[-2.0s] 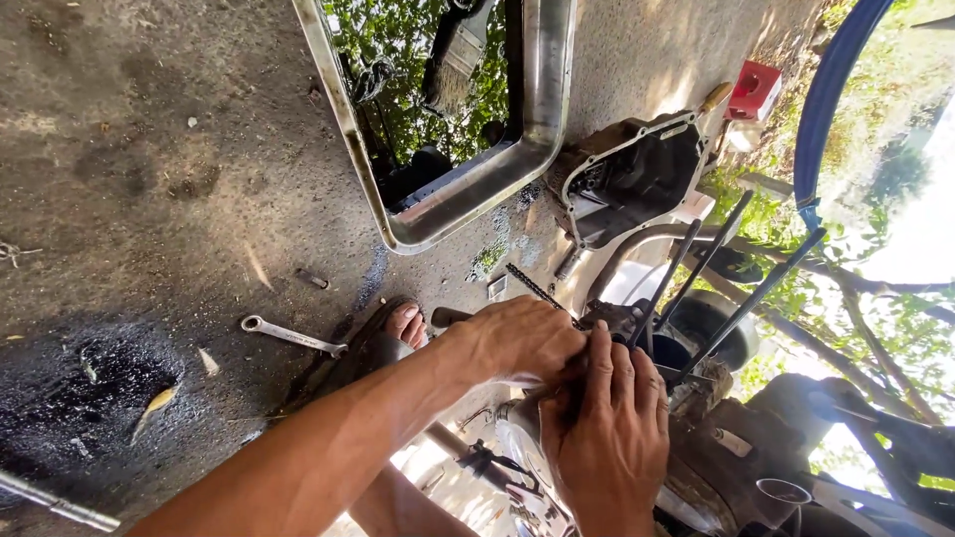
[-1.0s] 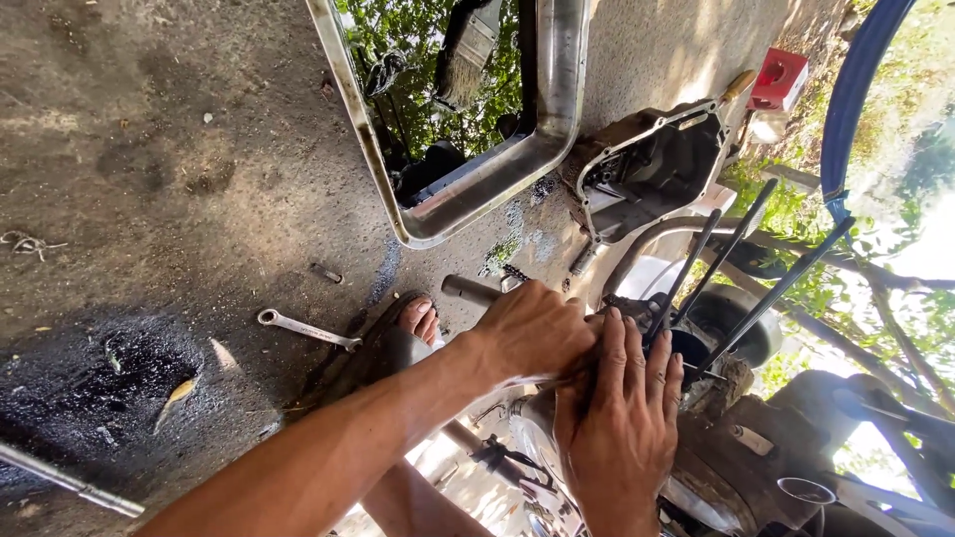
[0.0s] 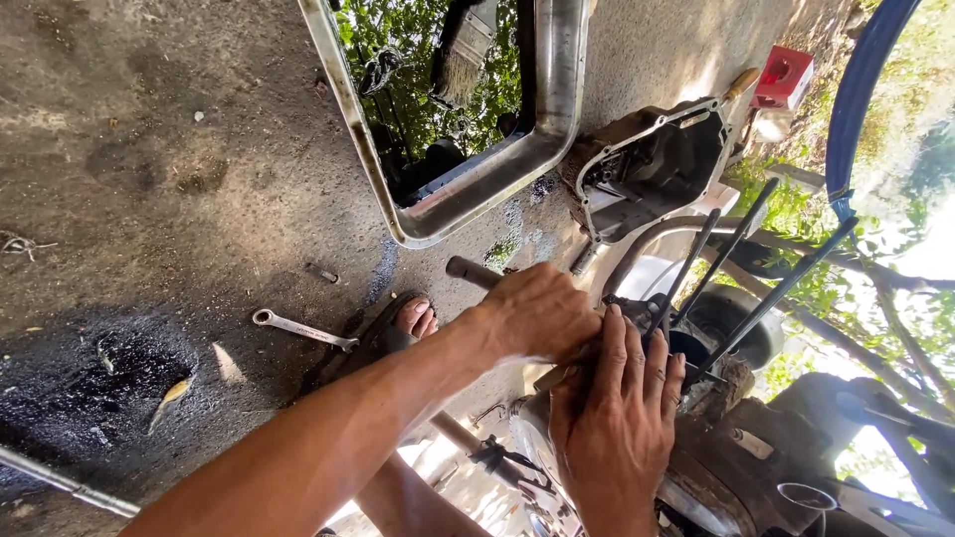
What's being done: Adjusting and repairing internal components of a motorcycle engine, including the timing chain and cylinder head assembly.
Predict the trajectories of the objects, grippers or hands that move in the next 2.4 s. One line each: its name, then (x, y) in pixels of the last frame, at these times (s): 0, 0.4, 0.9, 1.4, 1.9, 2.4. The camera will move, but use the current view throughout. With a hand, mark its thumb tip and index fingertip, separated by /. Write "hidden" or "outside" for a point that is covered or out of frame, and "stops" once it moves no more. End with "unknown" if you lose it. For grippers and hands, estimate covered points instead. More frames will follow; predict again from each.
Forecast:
long knife with dark handle: (525, 295) (528, 296) (478, 408) (590, 461) (616, 452) (653, 471)
left hand: (596, 327)/(558, 328) (601, 344)/(559, 338) (518, 456)/(570, 393) outside/(657, 432) (636, 509)/(668, 423) (674, 507)/(671, 433)
right hand: (567, 371)/(614, 312) (571, 367)/(615, 305) (564, 429)/(595, 395) (631, 493)/(644, 455) unknown

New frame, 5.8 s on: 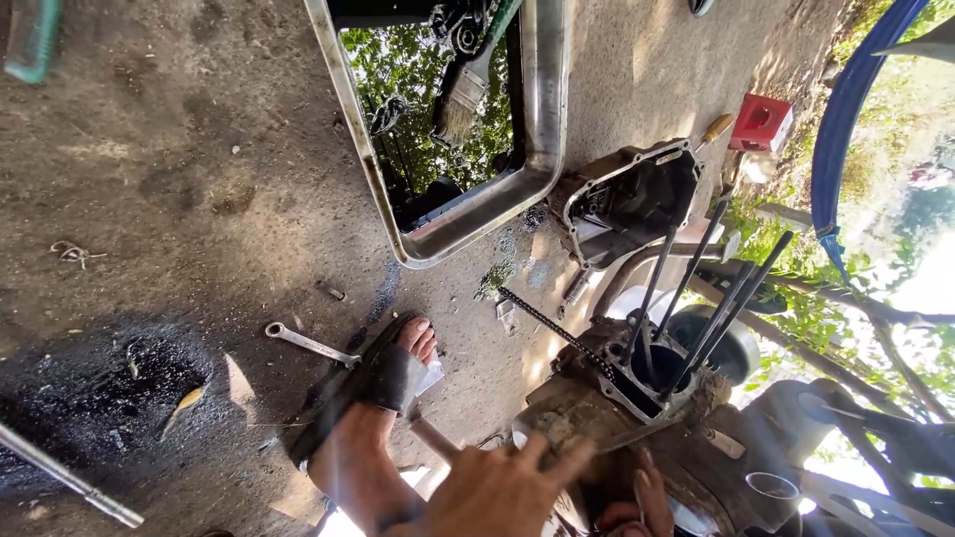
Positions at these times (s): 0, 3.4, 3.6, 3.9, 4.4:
long knife with dark handle: (522, 474) (551, 299) (537, 429) (579, 431) (615, 395)
left hand: outside/(596, 439) (623, 358)/(550, 341) (606, 442)/(618, 429) (626, 448)/(688, 391) (622, 417)/(621, 402)

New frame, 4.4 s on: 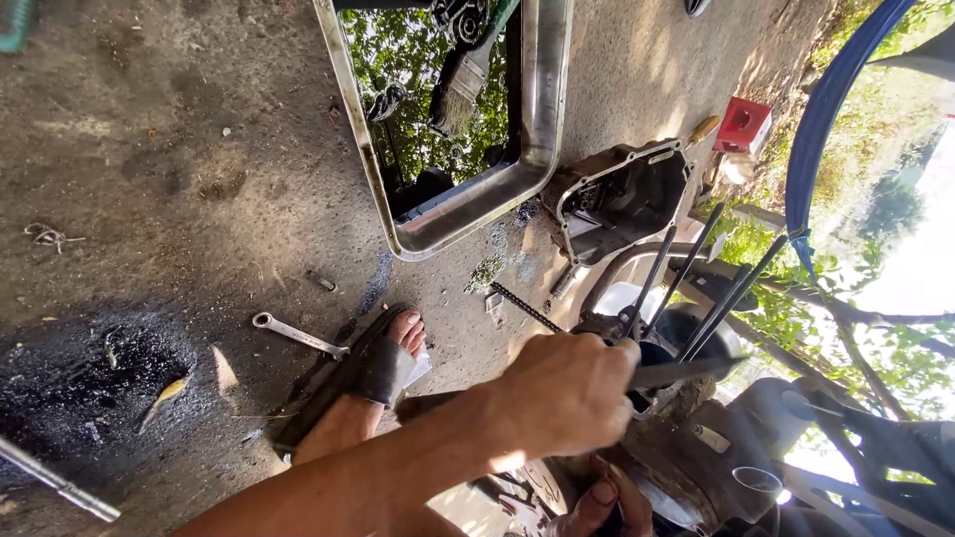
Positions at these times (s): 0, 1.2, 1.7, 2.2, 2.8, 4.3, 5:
long knife with dark handle: (612, 382) hidden (165, 482) stops
air blow gun with yellow coiled hose: hidden hidden hidden outside (624, 441) (604, 490) (612, 508)
left hand: (624, 401)/(621, 387) (233, 423)/(254, 376) outside outside (663, 466)/(634, 372) (626, 511)/(648, 423) (616, 518)/(639, 451)

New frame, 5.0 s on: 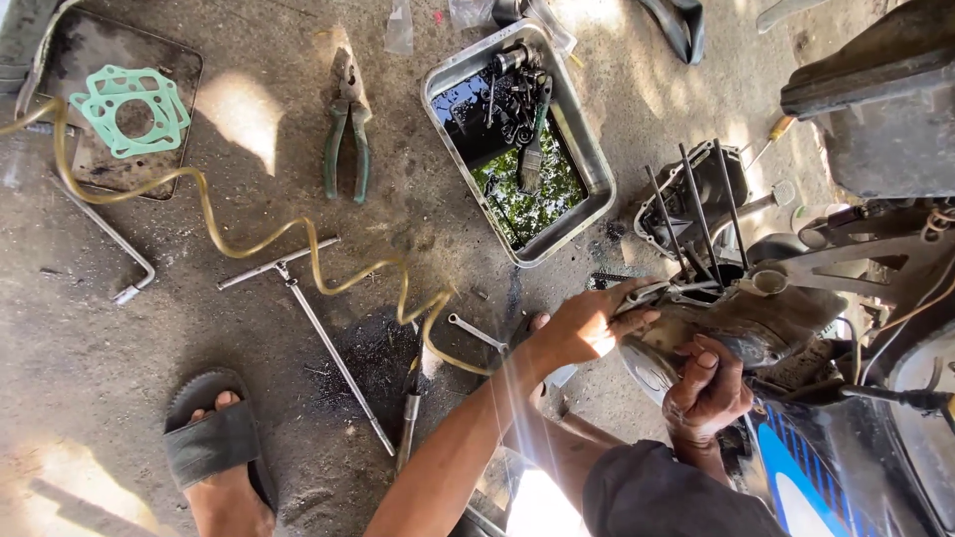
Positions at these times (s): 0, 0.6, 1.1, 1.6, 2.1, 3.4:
left hand: (647, 320)/(655, 282) (652, 316)/(662, 276) (640, 320)/(648, 281) (639, 315)/(639, 285) (645, 292)/(632, 277) (657, 295)/(656, 276)

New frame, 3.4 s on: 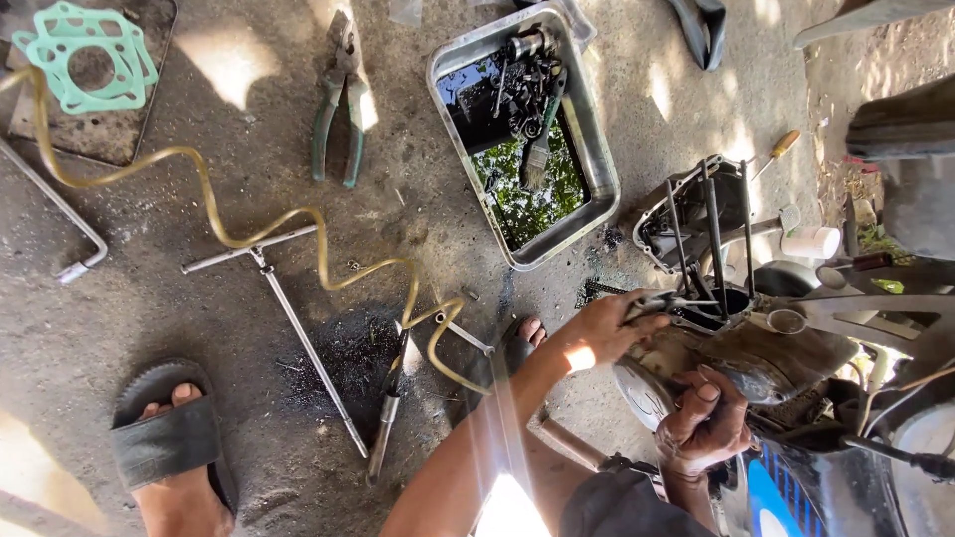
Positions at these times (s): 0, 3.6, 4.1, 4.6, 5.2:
long knife with dark handle: (389, 406) hidden hidden hidden outside

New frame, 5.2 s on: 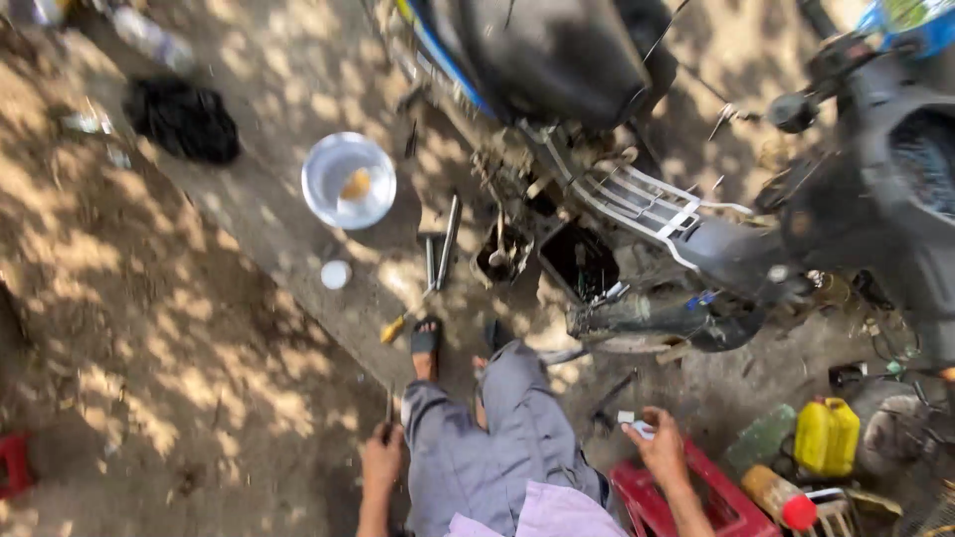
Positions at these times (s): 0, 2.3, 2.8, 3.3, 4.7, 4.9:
long knife with dark handle: (388, 422) (477, 255) (531, 254) (536, 251) stops
engine clutch cover with oily black interior: (503, 257) (463, 215) (479, 222) stops
left hand: (402, 424)/(390, 421) (478, 265)/(483, 255) (548, 249)/(548, 235) (548, 254)/(558, 238) (544, 244)/(553, 229) (543, 244)/(550, 230)
right hand: (624, 425)/(643, 410) (454, 219)/(463, 218) (528, 259)/(524, 260) (557, 234)/(550, 227) stops

